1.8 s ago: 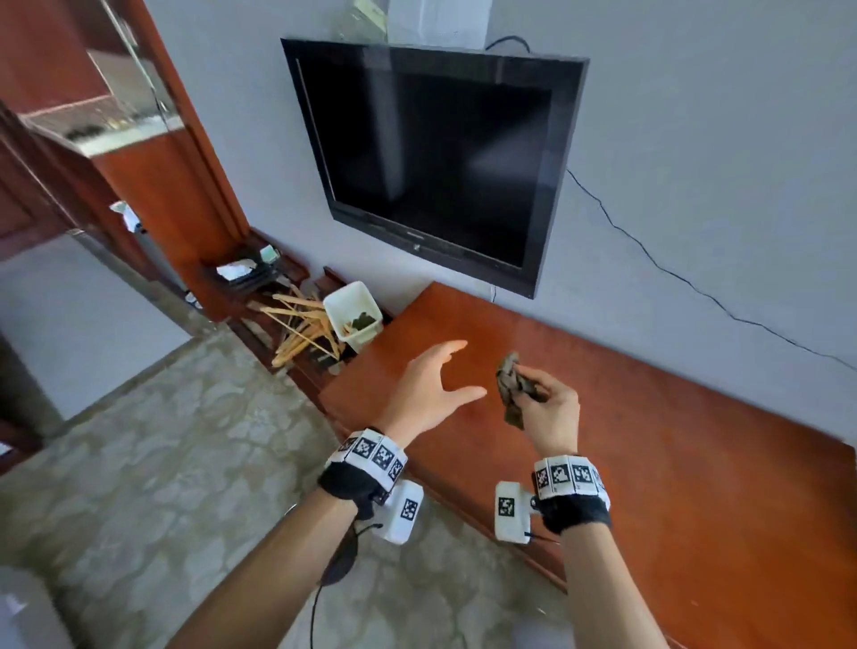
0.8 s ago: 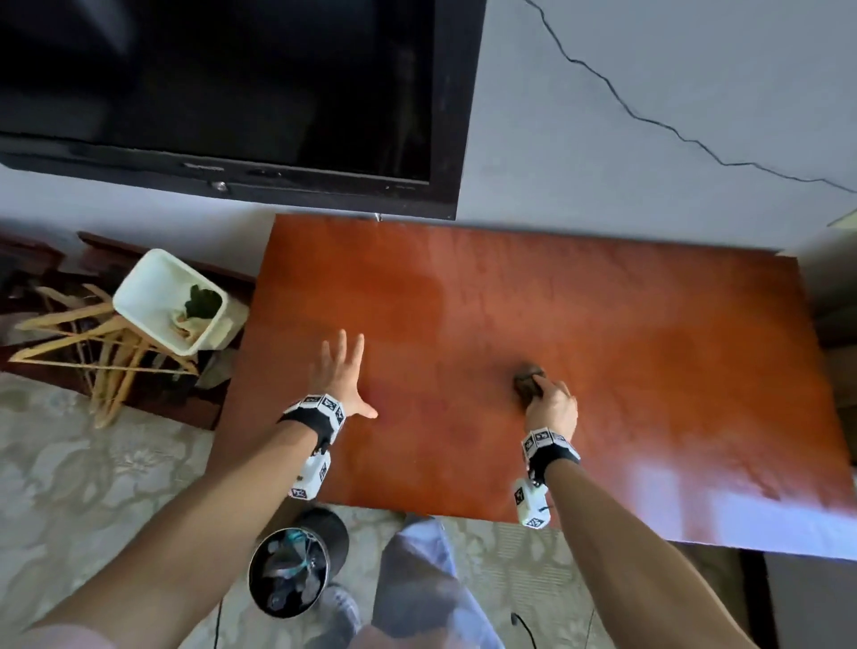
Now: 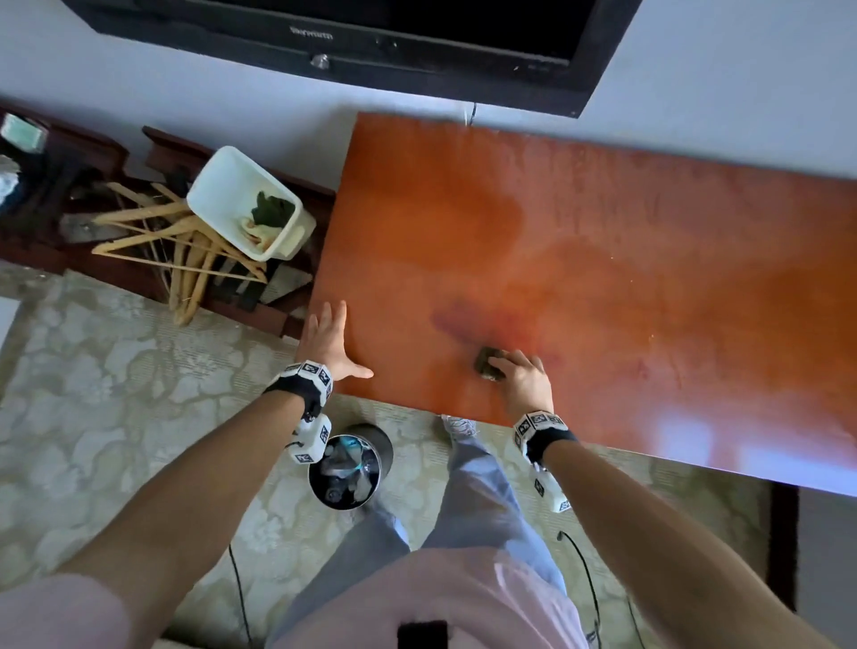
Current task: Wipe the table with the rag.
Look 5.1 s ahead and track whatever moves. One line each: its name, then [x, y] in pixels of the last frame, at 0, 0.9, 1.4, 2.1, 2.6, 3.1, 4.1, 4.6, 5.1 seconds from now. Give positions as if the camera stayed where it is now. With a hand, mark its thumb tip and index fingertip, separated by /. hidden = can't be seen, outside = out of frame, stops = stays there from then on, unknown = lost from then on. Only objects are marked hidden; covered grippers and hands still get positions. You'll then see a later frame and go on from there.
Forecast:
dark olive rag: [489, 361] [599, 328] [580, 238] [692, 321] [494, 290] [603, 320] [534, 341] [633, 315] [432, 311]
left hand: [370, 377]/[339, 302] [422, 336]/[436, 259] [433, 327]/[455, 252] [437, 327]/[456, 252] [437, 325]/[457, 253] [408, 337]/[402, 252] [356, 356]/[368, 272] [364, 360]/[376, 273] [334, 361]/[345, 270]
right hand: [510, 390]/[493, 368] [613, 357]/[609, 332] [588, 264]/[580, 242] [694, 345]/[699, 323] [499, 315]/[491, 293] [612, 347]/[608, 322] [535, 367]/[545, 344] [632, 338]/[631, 318] [429, 341]/[426, 321]

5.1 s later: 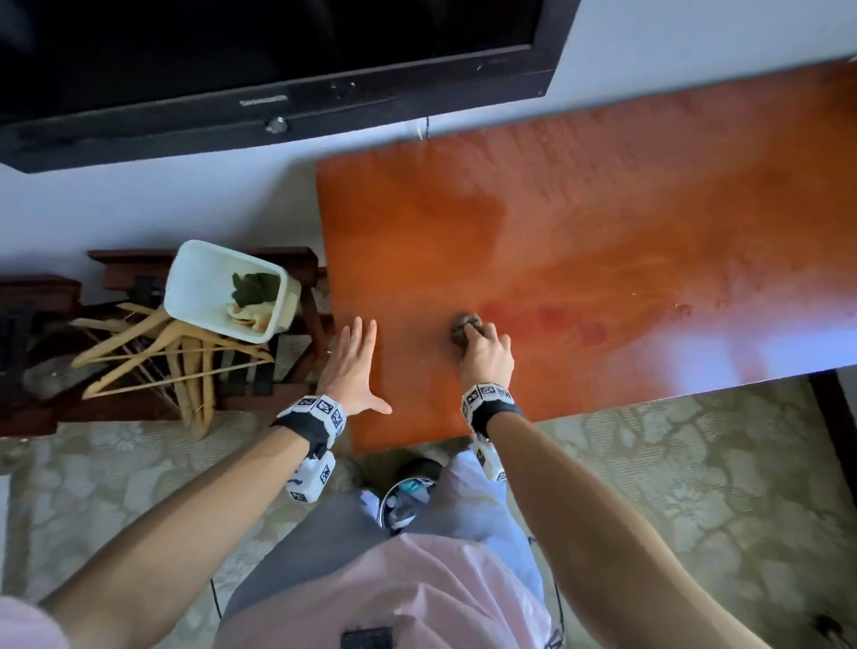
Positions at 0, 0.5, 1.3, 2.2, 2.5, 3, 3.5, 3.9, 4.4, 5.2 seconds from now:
dark olive rag: [465, 328] [372, 371] [723, 313] [636, 259] [740, 311] [596, 276] [692, 280] [720, 309] [562, 246] [499, 329]
left hand: [390, 414]/[366, 321] [324, 432]/[294, 338] [494, 382]/[460, 294] [482, 388]/[457, 297] [483, 388]/[458, 297] [483, 386]/[460, 296] [477, 375]/[459, 294] [480, 373]/[460, 295] [469, 379]/[451, 302] [365, 401]/[325, 322]
right hand: [475, 358]/[463, 340] [391, 389]/[381, 368] [728, 332]/[721, 306] [653, 290]/[640, 263] [743, 335]/[736, 311] [605, 300]/[591, 275] [698, 307]/[694, 286] [717, 331]/[715, 307] [574, 258]/[557, 242] [520, 348]/[502, 330]

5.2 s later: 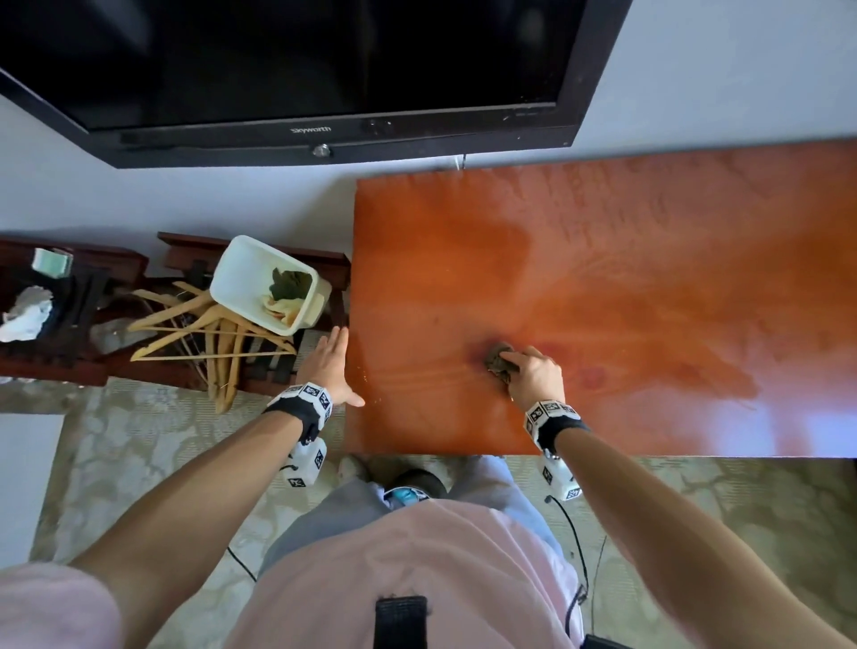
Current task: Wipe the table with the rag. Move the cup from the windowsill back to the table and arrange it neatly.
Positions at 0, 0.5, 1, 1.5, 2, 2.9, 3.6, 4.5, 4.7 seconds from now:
dark olive rag: [499, 360] [424, 394] [360, 361] [375, 277] [396, 267] [273, 284] [204, 284] hidden hidden
left hand: [363, 406]/[340, 328] [326, 439]/[324, 356] [259, 444]/[240, 369] [302, 418]/[271, 355] [360, 399]/[342, 354] [260, 367]/[249, 343] [210, 331]/[200, 304] [770, 585]/[841, 499] outside
right hand: [517, 381]/[503, 361] [437, 419]/[432, 395] [359, 381]/[363, 355] [397, 291]/[391, 270] [405, 288]/[395, 271] [280, 284]/[271, 277] [241, 274]/[253, 261] outside outside

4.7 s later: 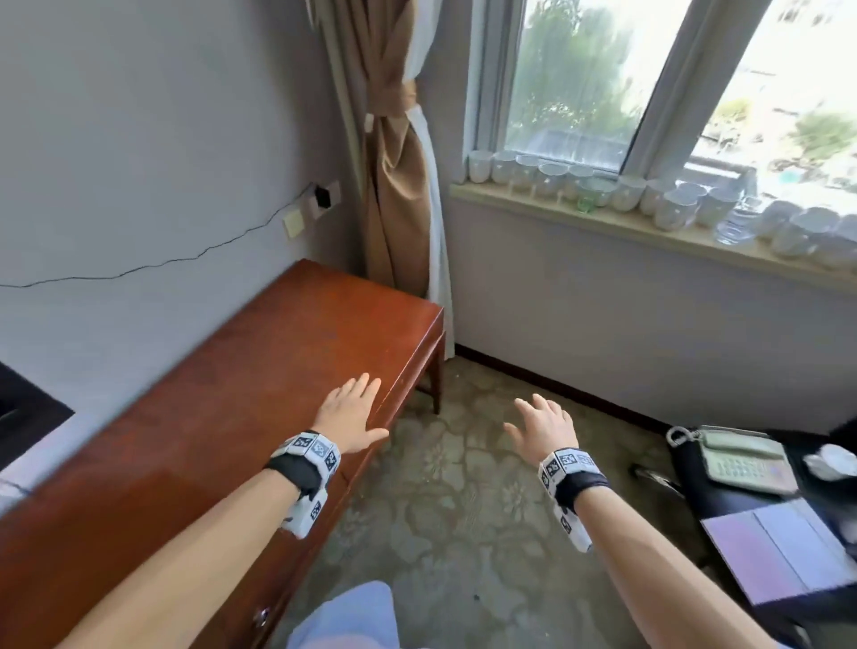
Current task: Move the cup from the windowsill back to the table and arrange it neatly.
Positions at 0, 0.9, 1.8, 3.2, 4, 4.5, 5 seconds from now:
small white cup: [479, 166] [479, 166] [479, 166] [482, 154] [431, 136] [324, 238] [292, 260]
wide white cup: [550, 178] [550, 178] [550, 178] [558, 163] [488, 124] [382, 177] [337, 212]
left hand: [394, 423]/[379, 370] [476, 217]/[472, 185] [487, 182]/[468, 180] [481, 159]/[487, 161] [434, 146]/[446, 149] [331, 240]/[340, 247] [297, 266]/[307, 268]
right hand: [507, 424]/[519, 402] [561, 230]/[575, 215] [542, 183]/[549, 189] [555, 164]/[548, 170] [498, 134]/[493, 147] [399, 180]/[400, 194] [353, 212]/[353, 222]

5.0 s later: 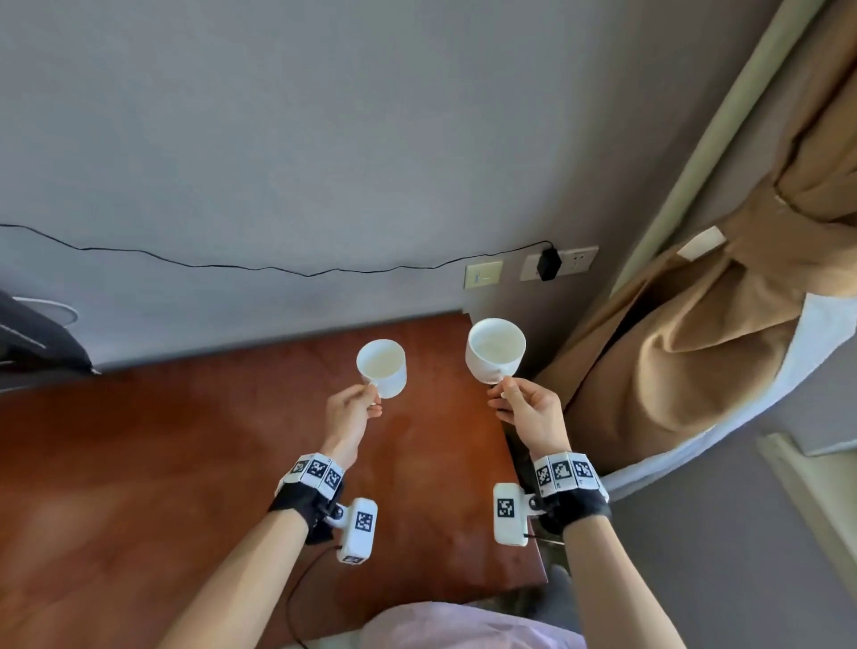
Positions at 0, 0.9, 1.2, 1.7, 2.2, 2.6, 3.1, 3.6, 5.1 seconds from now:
small white cup: [383, 367] [414, 336] [423, 324] stops
wide white cup: [495, 349] [465, 329] [460, 321] stops
left hand: [371, 389]/[379, 404] [419, 361]/[425, 359] [426, 345]/[434, 347] [428, 340]/[436, 344] [429, 342]/[418, 345] [483, 400]/[480, 364] [685, 553]/[686, 502] outside outside
right hand: [508, 379]/[494, 393] [476, 353]/[470, 356] [468, 344]/[462, 350] [466, 336]/[464, 349] [476, 336]/[479, 335] [527, 422]/[544, 409] outside outside outside

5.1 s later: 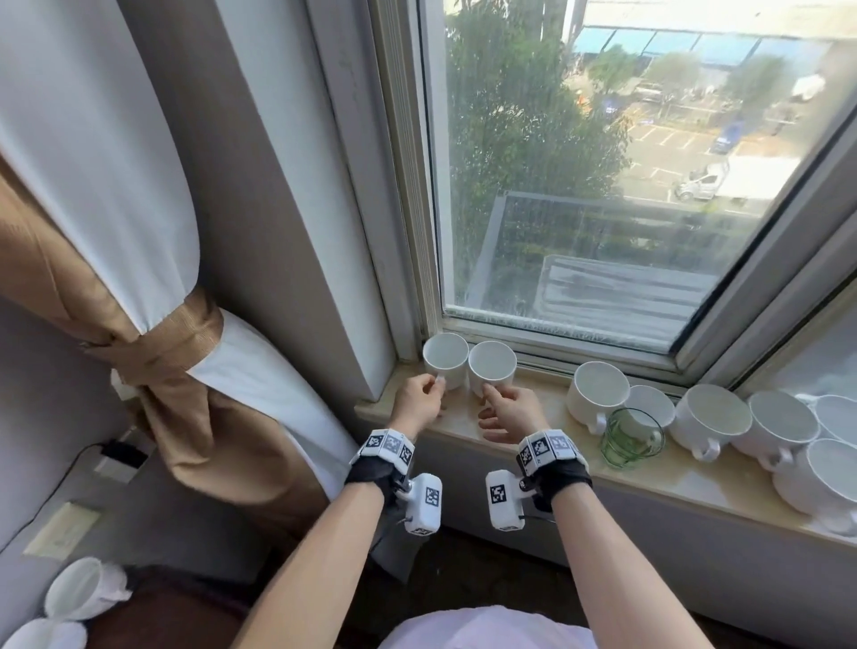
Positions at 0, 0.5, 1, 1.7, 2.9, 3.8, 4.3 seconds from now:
small white cup: [446, 359] [446, 353] [406, 349] [79, 590] outside outside outside
small white cup: [491, 367] [496, 349] [468, 339] [180, 507] outside outside outside
left hand: [443, 377]/[446, 395] [443, 371]/[450, 387] [403, 379]/[417, 393] outside/[114, 643] outside outside outside
right hand: [485, 387]/[481, 404] [495, 368]/[491, 387] [472, 365]/[465, 393] [203, 526]/[210, 559] outside outside outside

